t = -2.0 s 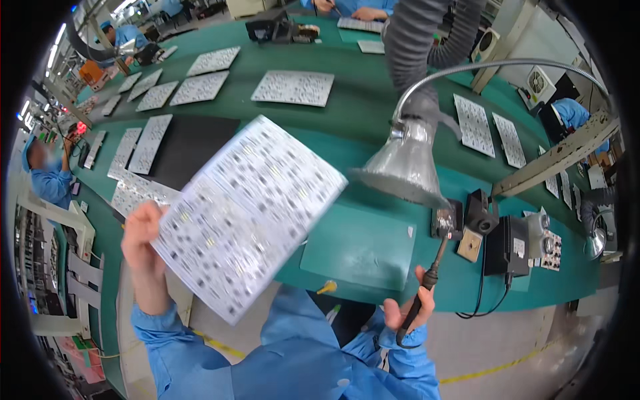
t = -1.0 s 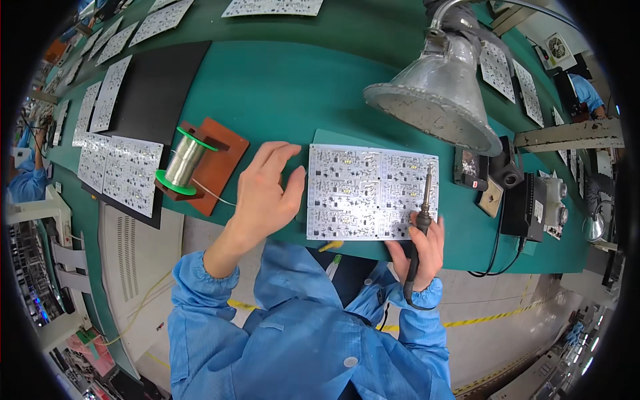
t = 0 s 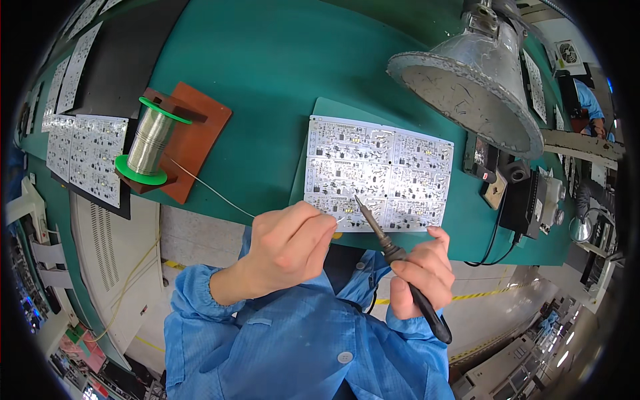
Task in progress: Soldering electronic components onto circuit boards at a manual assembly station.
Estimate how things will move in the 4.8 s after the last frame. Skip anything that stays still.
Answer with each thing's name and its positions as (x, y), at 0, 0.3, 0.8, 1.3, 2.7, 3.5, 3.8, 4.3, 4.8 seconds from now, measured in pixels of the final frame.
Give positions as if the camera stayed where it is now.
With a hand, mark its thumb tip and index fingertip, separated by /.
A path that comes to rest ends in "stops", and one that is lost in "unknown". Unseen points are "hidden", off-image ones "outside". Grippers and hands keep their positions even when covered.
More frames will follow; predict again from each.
black-handled soldering iron: (397, 260) (392, 258) (388, 259) (417, 251) (378, 259) (386, 253) (387, 239) (376, 223) (391, 218)
solder wire strand: (235, 205) (236, 202) (237, 200) (263, 221) (207, 202) (200, 199) (199, 187) (202, 178) (199, 178)
left hand: (326, 228)/(329, 222) (325, 223)/(330, 217) (325, 221)/(332, 213) (345, 257)/(353, 253) (301, 216)/(297, 216) (297, 210)/(295, 213) (300, 189)/(297, 188) (307, 182)/(304, 180) (301, 177)/(300, 176)
right hand: (390, 277)/(398, 265) (382, 272)/(389, 262) (379, 270)/(384, 262) (410, 264)/(413, 253) (366, 278)/(373, 265) (373, 275)/(382, 259) (378, 253)/(380, 244) (371, 235)/(370, 226) (382, 242)/(391, 225)

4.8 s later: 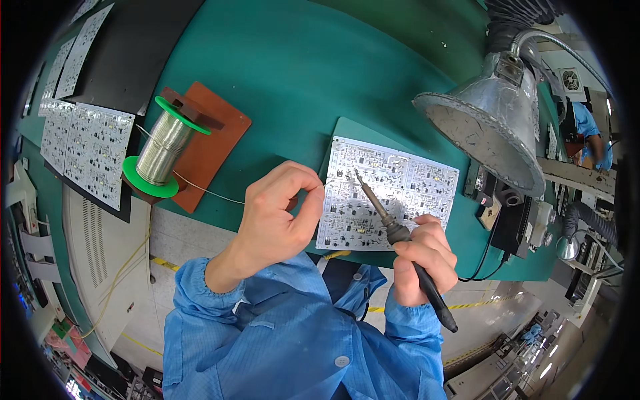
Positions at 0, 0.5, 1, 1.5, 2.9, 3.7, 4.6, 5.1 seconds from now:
white circuit board panel: (388, 196) (388, 196) (388, 196) (368, 194) (374, 196) (374, 196) (373, 203) (373, 203)
black-handled soldering iron: (402, 240) (477, 246) (473, 229) (439, 233) (413, 273) (477, 223) (428, 260) (423, 257)
solder wire strand: (231, 200) (225, 197) (228, 203) (207, 200) (266, 206) (264, 191) (278, 183) (277, 182)
left hand: (316, 193)/(315, 193) (310, 186)/(309, 187) (309, 199)/(307, 198) (284, 191)/(284, 186) (357, 231)/(365, 229) (357, 197)/(362, 195) (364, 208)/(368, 206) (364, 207)/(369, 204)
right hand: (394, 262)/(400, 246) (471, 268)/(481, 242) (457, 234)/(473, 220) (406, 247)/(440, 231) (407, 287)/(408, 278) (468, 228)/(478, 215) (419, 275)/(423, 265) (413, 267)/(418, 259)

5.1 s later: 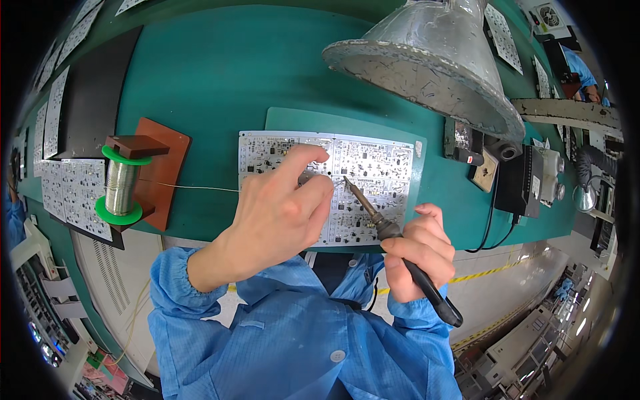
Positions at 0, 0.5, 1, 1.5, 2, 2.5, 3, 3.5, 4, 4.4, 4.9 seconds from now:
black-handled soldering iron: (394, 239) (414, 234) (470, 188) (425, 206) (431, 210) (398, 206) (396, 205) (470, 204) (461, 193) (444, 206) (437, 207)
solder wire strand: (223, 189) (209, 200) (169, 203) (166, 213) (184, 194) (215, 168) (217, 167) (204, 196) (235, 223) (166, 209) (159, 213)
left hand: (320, 195)/(322, 190) (310, 190)/(310, 186) (254, 173)/(252, 176) (228, 177)/(230, 178) (278, 174)/(282, 171) (318, 160)/(323, 157) (321, 159)/(322, 160) (303, 201)/(308, 197) (331, 246)/(339, 244) (232, 179)/(240, 171) (208, 174)/(212, 162)
right hand: (384, 253)/(389, 242) (407, 251)/(413, 237) (458, 201)/(469, 182) (396, 225)/(426, 203) (414, 234)/(426, 211) (387, 222)/(391, 207) (385, 222)/(388, 206) (455, 223)/(468, 198) (447, 202)/(460, 183) (422, 225)/(444, 201) (412, 220)/(434, 202)

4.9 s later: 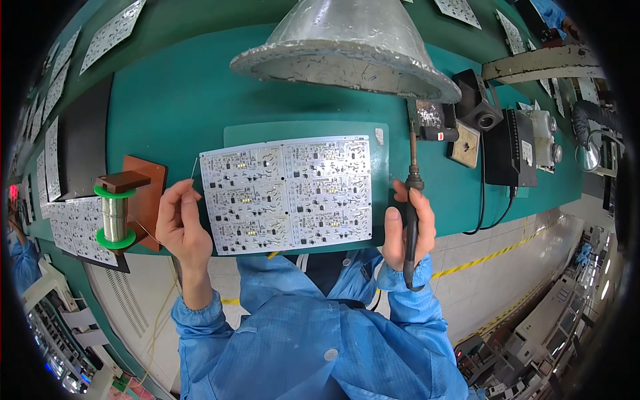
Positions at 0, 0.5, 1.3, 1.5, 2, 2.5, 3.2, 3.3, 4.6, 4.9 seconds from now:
black-handled soldering iron: (414, 192) (416, 191) (419, 190) (423, 188) (408, 224) (388, 258) (386, 261) (385, 260) (411, 189) (413, 183)
solder wire strand: (150, 235) (148, 232) (159, 245) (160, 244) (187, 252) (203, 234) (202, 233) (201, 233) (164, 255) (166, 256)
left hand: (187, 195)/(189, 184) (190, 195)/(194, 205) (194, 196)/(196, 189) (200, 193)/(201, 191) (271, 240)/(270, 238) (307, 241)/(303, 243) (309, 237)/(302, 242) (309, 238)/(302, 243) (215, 201)/(214, 194) (227, 201)/(223, 198)
right hand: (391, 210)/(410, 188) (391, 212)/(412, 187) (397, 210)/(419, 182) (403, 208)/(424, 182) (414, 252)/(417, 215) (384, 273)/(391, 261) (383, 270)/(387, 262) (381, 275)/(390, 260) (389, 208)/(415, 178) (386, 207)/(413, 177)

